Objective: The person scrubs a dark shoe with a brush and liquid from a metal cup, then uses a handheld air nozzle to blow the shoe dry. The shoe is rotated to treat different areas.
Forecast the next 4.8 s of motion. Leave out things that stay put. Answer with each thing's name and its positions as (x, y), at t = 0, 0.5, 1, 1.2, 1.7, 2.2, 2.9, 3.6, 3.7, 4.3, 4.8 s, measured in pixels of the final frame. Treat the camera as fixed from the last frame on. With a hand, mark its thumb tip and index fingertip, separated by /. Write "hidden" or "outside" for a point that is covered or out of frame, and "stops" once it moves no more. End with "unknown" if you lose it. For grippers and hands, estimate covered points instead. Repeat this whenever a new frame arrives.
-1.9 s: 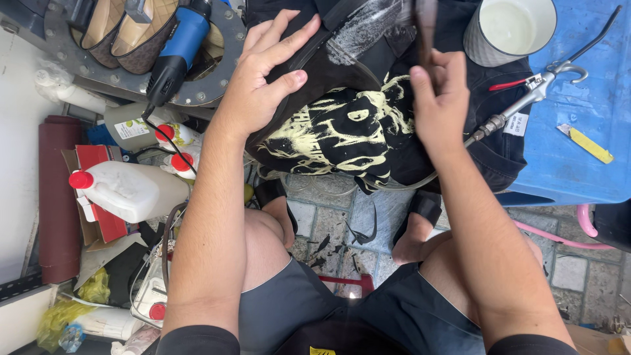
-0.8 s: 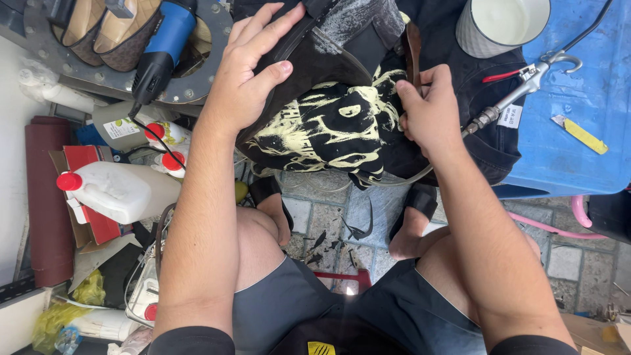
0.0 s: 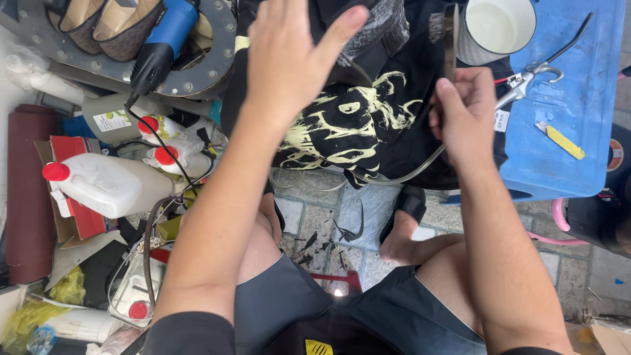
dark brown ankle boot: (353, 41) (393, 37) (389, 31) (392, 34) (367, 15) (362, 5) outside (362, 10) (360, 14) (363, 16) (339, 26)
wooden-handled shoe brush: (449, 49) (524, 39) (518, 43) (532, 26) (495, 27) (414, 52) (394, 48) (404, 93) (423, 55) (398, 98) (524, 35)
left hand: (360, 23)/outside (372, 66)/outside (436, 44)/outside (414, 17)/outside outside outside outside outside outside outside outside
right hand: (444, 81)/(457, 75) (516, 57)/(534, 30) (520, 60)/(533, 40) (542, 48)/(547, 34) (495, 75)/(511, 45) (425, 79)/(442, 46) (412, 77)/(426, 45) (426, 106)/(418, 79) (440, 80)/(443, 46) (422, 111)/(413, 84) (521, 67)/(538, 45)

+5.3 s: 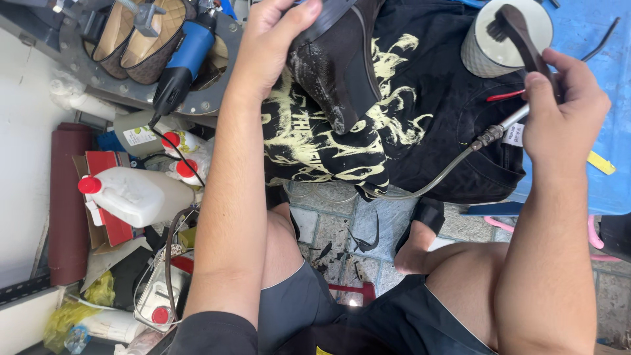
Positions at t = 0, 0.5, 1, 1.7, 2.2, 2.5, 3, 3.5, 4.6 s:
dark brown ankle boot: (335, 54) (336, 60) (337, 58) (326, 64) (333, 61) (339, 55) (334, 61) (336, 62) (336, 66)
wooden-handled shoe brush: (527, 47) (525, 54) (443, 50) (370, 62) (385, 47) (350, 98) (376, 73) (379, 124) (373, 131)
left hand: (314, 16)/outside (318, 12)/(326, 5) (315, 13)/outside (315, 14)/(325, 1) (305, 10)/outside (301, 13)/outside (320, 23)/(326, 2) (317, 22)/(323, 8) (311, 21)/(322, 13)
right hand: (534, 80)/(543, 60) (540, 77)/(527, 60) (445, 92)/(453, 79) (377, 98)/(388, 80) (387, 86)/(396, 70) (368, 116)/(375, 94) (383, 106)/(385, 81) (400, 137)/(392, 115) (393, 137)/(389, 115)

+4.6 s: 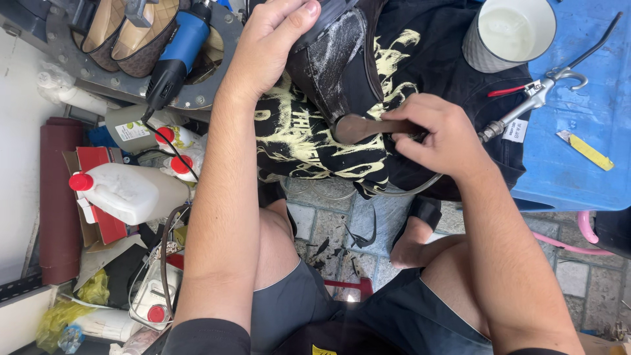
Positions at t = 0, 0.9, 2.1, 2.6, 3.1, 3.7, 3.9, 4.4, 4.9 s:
dark brown ankle boot: (337, 59) (335, 55) (334, 57) (332, 55) (333, 47) (330, 64) (339, 64) (339, 45) (369, 26)
wooden-handled shoe brush: (375, 127) (388, 113) (399, 93) (486, 67) (374, 94) (379, 78) (487, 50) outside (629, 94)
left hand: (311, 11)/(322, 3) (312, 11)/(323, 4) (311, 12)/(323, 9) (310, 6)/outside (302, 6)/outside (305, 21)/(314, 9) (305, 21)/(309, 13) (297, 3)/outside (326, 25)/(315, 19)
right hand: (395, 132)/(391, 111) (408, 118)/(401, 95) (410, 115)/(406, 86) (481, 108)/(495, 80) (394, 125)/(394, 95) (402, 120)/(402, 92) (482, 97)/(502, 71) (609, 104)/(622, 88) (513, 95)/(573, 74)

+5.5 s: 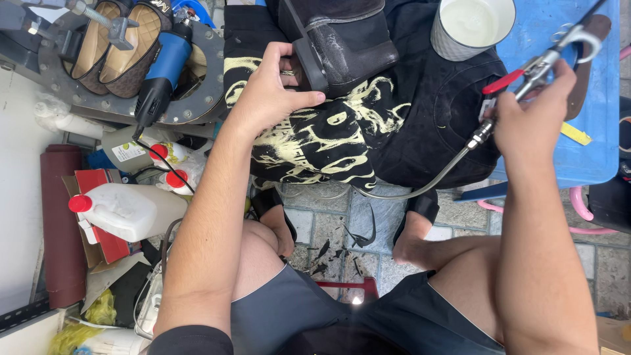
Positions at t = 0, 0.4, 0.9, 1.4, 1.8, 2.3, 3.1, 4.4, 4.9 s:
dark brown ankle boot: (337, 41) (336, 35) (335, 26) (318, 31) (321, 30) (321, 29) (322, 31) (324, 24) (325, 22)
metal air blow gun with red trigger: (532, 75) (506, 107) (536, 126) (450, 157) (432, 157) (439, 144) (426, 150) (436, 148) (428, 154)
right hand: (509, 94)/(558, 58) (491, 129)/(495, 109) (502, 128)/(474, 145) (418, 157)/(425, 139) (406, 155)/(408, 141) (417, 144)/(414, 133) (407, 150)/(405, 139) (410, 152)/(407, 139) (405, 158)/(401, 144)

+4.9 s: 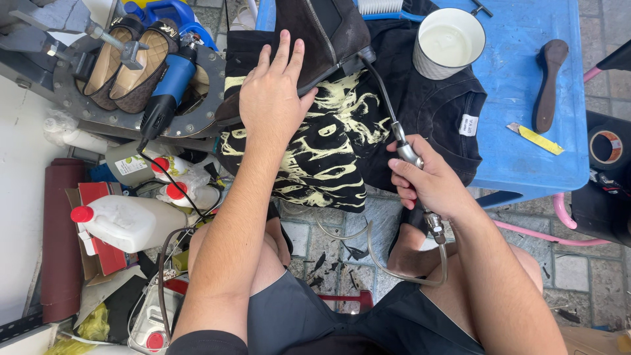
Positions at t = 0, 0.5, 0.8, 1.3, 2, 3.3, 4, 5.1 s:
dark brown ankle boot: (314, 44) (315, 45) (315, 45) (315, 44) (316, 43) (317, 46) (294, 39) (318, 50)
metal air blow gun with red trigger: (406, 152) (399, 156) (395, 160) (400, 165) (389, 175) (404, 154) (400, 149) (493, 128)
left hand: (314, 92)/(297, 41) (315, 93)/(298, 40) (315, 93)/(298, 40) (320, 91)/(299, 40) (315, 93)/(293, 39) (313, 97)/(302, 43) (298, 101)/(284, 47) (332, 105)/(307, 60)
right hand: (392, 164)/(388, 152) (385, 167)/(381, 154) (383, 171)/(378, 158) (385, 181)/(380, 168) (378, 190)/(370, 179) (389, 168)/(385, 155) (390, 163)/(381, 141) (483, 124)/(501, 104)

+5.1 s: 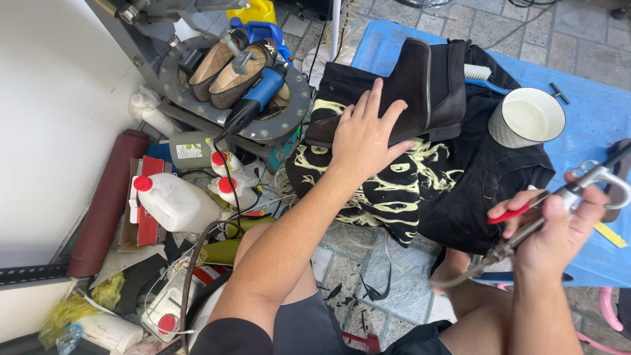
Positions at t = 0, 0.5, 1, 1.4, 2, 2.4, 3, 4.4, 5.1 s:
metal air blow gun with red trigger: (564, 200) (524, 213) (488, 217) (482, 220) (476, 222) (473, 222) (458, 225) (454, 226) (458, 222)
left hand: (412, 145)/(402, 102) (408, 142)/(415, 89) stops
right hand: (556, 194)/(575, 181) (510, 218)/(557, 177) (473, 225)/(489, 182) (466, 226)/(477, 186) (461, 227)/(474, 186) (458, 226)/(470, 185) (446, 229)/(456, 189) stops

